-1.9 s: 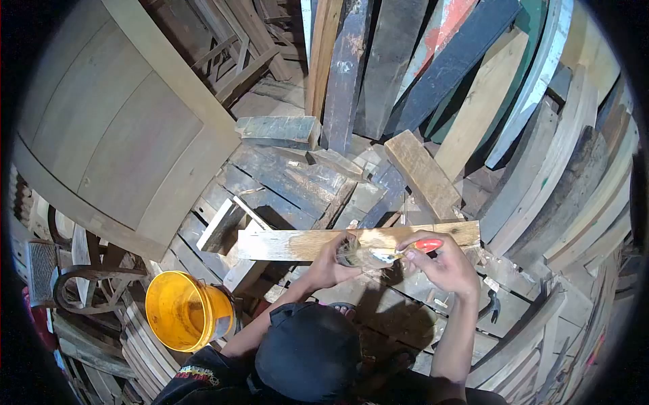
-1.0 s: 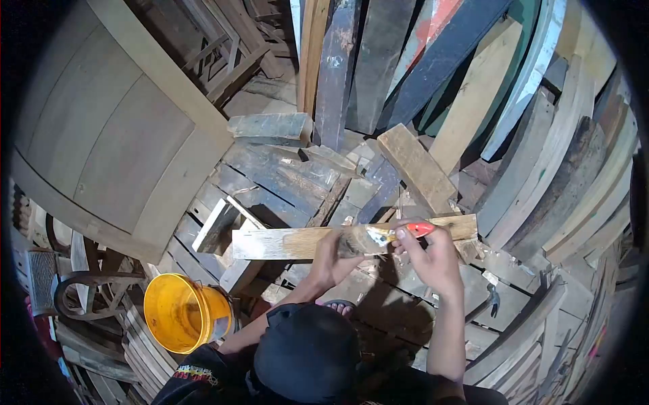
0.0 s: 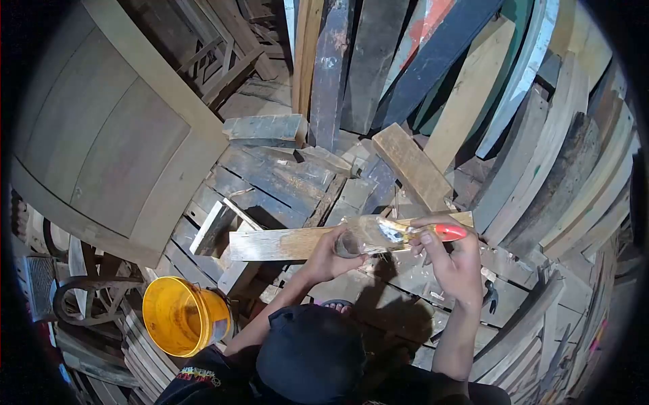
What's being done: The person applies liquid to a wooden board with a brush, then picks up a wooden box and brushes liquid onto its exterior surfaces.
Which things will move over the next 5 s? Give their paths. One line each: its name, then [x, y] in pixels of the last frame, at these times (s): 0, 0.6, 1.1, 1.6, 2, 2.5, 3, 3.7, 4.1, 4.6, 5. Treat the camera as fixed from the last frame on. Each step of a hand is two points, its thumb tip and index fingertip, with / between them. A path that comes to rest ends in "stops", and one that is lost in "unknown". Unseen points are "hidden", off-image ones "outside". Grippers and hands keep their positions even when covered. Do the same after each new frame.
paintbrush with red-tipped handle: [400, 233] [383, 249] [368, 234] [366, 229] [359, 236] [369, 229] [393, 216] [423, 221] [387, 231] [428, 221] [426, 219]
small clear plastic cup: [349, 243] [345, 248] [340, 237] [342, 241] [335, 247] [318, 260] [293, 224] [294, 207] [298, 215] [292, 214] [293, 213]
left hand: [365, 258]/[362, 237] [364, 262]/[360, 240] [363, 245]/[352, 222] [368, 246]/[350, 224] [358, 259]/[352, 235] [324, 278]/[335, 255] [306, 233]/[298, 215] [306, 217]/[298, 198] [309, 225]/[307, 205] [301, 223]/[295, 206] [304, 221]/[293, 203]
right hand: [418, 234]/[412, 224] [400, 255]/[398, 242] [383, 234]/[381, 227] [378, 223]/[376, 224] [374, 245]/[370, 235] [394, 221]/[388, 223] [410, 204]/[409, 210] [427, 223]/[429, 224] [398, 224]/[399, 230] [442, 208]/[440, 219] [440, 209]/[437, 218]

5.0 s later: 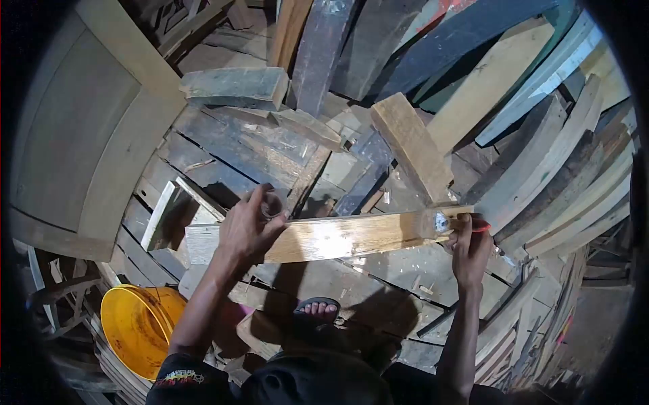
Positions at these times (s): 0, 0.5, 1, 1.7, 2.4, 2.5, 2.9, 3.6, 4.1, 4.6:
paintbrush with red-tipped handle: [445, 223] [449, 219] [413, 213] [468, 233] [457, 237] [476, 237] [380, 239] [463, 237] [483, 242] [439, 247]
small clear plastic cup: [272, 205] [268, 180] [255, 193] [264, 209] [308, 205] [316, 217] [302, 210] [326, 223] [333, 239] [370, 276]
long pale wooden board: [334, 237] [333, 218] [333, 221] [333, 230] [339, 229] stops
left hand: [287, 216]/[270, 189] [283, 190]/[260, 163] [279, 195]/[255, 175] [288, 207]/[266, 192] [326, 221]/[315, 194] [332, 233]/[325, 203] [322, 224]/[313, 195] [344, 239]/[335, 207] [346, 253]/[346, 222] [381, 291]/[382, 259]
right hand: [467, 215]/[457, 222] [473, 221]/[463, 221] [442, 199]/[428, 211] [482, 226]/[481, 223] [483, 231]/[470, 235] [493, 233]/[488, 235] [394, 245]/[397, 245] [457, 242]/[460, 239] [511, 235]/[494, 241] [437, 247]/[441, 240]

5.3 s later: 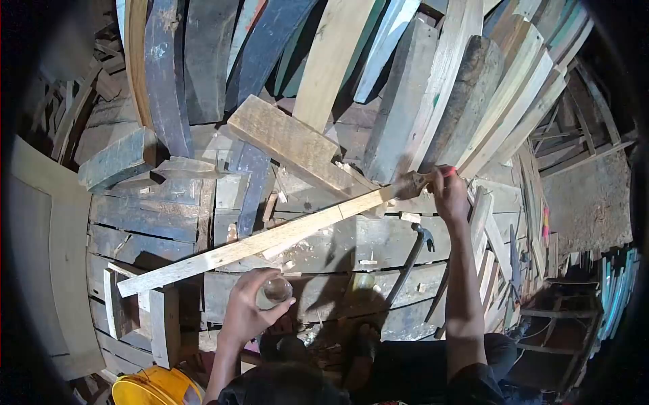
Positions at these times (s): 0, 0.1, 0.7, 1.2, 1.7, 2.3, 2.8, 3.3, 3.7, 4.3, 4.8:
paintbrush with red-tipped handle: [420, 180] [412, 180] [330, 211] [243, 250] [230, 236] [150, 287] [261, 230] [184, 273] [115, 276] [164, 285] [197, 235]
small clear plastic cup: [275, 292] [278, 289] [285, 294] [282, 298] [273, 303] [284, 300] [292, 298] hidden hidden hidden [288, 296]
left hand: [291, 301]/[278, 274] [294, 298]/[281, 270] [297, 308]/[287, 278] [287, 311]/[282, 283] [277, 314]/[272, 283] [292, 305]/[291, 283] [279, 308]/[290, 280] [298, 300]/[303, 278] [288, 315]/[288, 285] [302, 301]/[308, 282] [291, 312]/[291, 284]
right hand: [435, 171]/[431, 174] [413, 184]/[413, 173] [347, 198]/[346, 205] [241, 257]/[250, 245] [234, 217]/[242, 226] [149, 294]/[155, 291] [275, 197]/[275, 211] [184, 279]/[190, 278] [119, 287]/[127, 282] [167, 297]/[173, 293] [203, 230]/[205, 222]

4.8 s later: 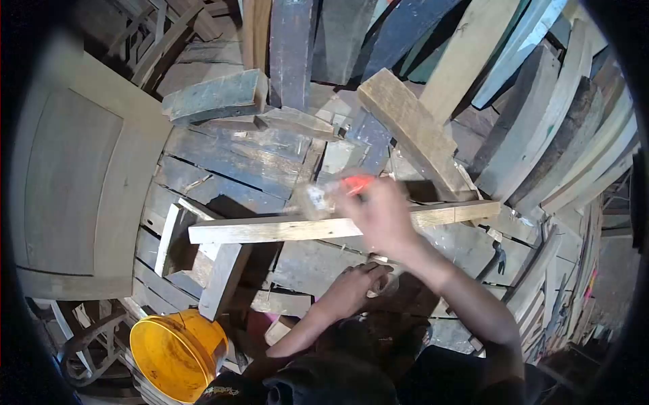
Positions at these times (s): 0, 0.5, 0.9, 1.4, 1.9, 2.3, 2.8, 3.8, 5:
paintbrush with red-tipped handle: [323, 196] [443, 199] [325, 218] [488, 192] [525, 193] [473, 207] [523, 197] [498, 195] [450, 183]
small clear plastic cup: [379, 280] [381, 272] [377, 273] [372, 276] [376, 275] [380, 270] [375, 271] [362, 277] [367, 271]
left hand: [376, 297]/[386, 269] [389, 282]/[394, 253] [388, 294]/[394, 268] [381, 291]/[390, 259] [379, 287]/[388, 256] [385, 284]/[390, 251] [379, 285]/[386, 253] [361, 293]/[372, 260] [364, 282]/[372, 257]
right hand: [335, 193]/[335, 184] [466, 185]/[458, 191] [339, 215]/[339, 209] [507, 173]/[503, 183] [538, 183]/[537, 193] [484, 207]/[483, 203] [532, 183]/[531, 192] [513, 182]/[508, 185] [490, 185]/[475, 180]

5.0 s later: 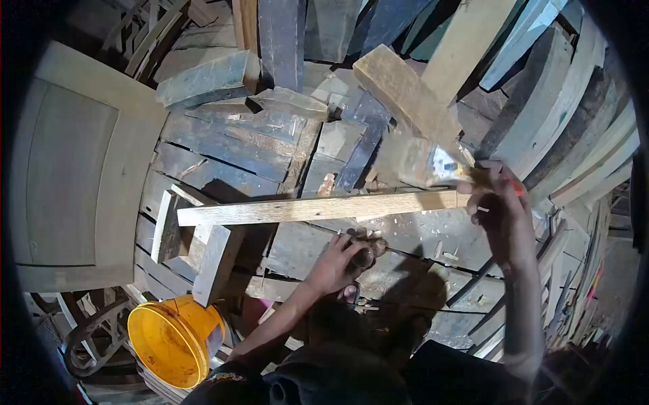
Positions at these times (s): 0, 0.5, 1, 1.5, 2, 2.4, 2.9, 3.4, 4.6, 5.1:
paintbrush with red-tipped handle: [449, 168] [402, 173] [433, 178] [442, 183] [479, 173] [490, 168] [494, 172] [479, 186] [410, 255] [415, 273]
long pale wooden board: [335, 208] [335, 208] [335, 208] [339, 220] [338, 224] [337, 212] [334, 195] stops
left hand: [358, 271]/[368, 244] [358, 277]/[367, 244] [273, 232]/[260, 179] [259, 252]/[241, 198] [252, 261]/[233, 213] [259, 258]/[237, 215] [260, 249]/[232, 210] [284, 256]/[242, 206] [373, 264]/[362, 233] [375, 264]/[359, 223]
right hand: [495, 172]/[478, 166] [452, 188]/[433, 172] [478, 193]/[459, 186] [487, 200]/[471, 198] [521, 199]/[501, 190] [534, 195]/[515, 183] [535, 196]/[516, 185] [518, 199]/[498, 195] [453, 249]/[437, 245] [445, 282]/[439, 268]

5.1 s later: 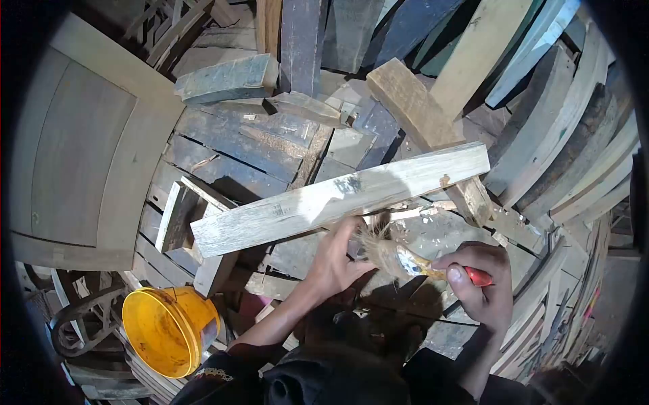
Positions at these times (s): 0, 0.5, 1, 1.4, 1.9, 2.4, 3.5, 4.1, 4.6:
paintbrush with red-tipped handle: [417, 264] [428, 279] [427, 288] [429, 251] [408, 256] [419, 257] [367, 242] [369, 226] [387, 233]
small clear plastic cup: [361, 246] [368, 256] [375, 268] [374, 247] [361, 248] [362, 246] [346, 244] [346, 227] [344, 223]
left hand: [378, 262]/[364, 221] [376, 277]/[385, 242] [383, 288]/[394, 254] [385, 259]/[376, 225] [380, 263]/[376, 222] [364, 248]/[373, 224] [351, 222]/[360, 229] [330, 208]/[348, 209] [336, 214]/[345, 205]
right hand: [445, 273]/[439, 260] [454, 292]/[452, 277] [450, 301]/[452, 291] [476, 247]/[483, 237] [442, 256]/[434, 251] [446, 277]/[438, 249] [425, 265]/[402, 239] [425, 252]/[418, 229] [414, 250]/[413, 235]

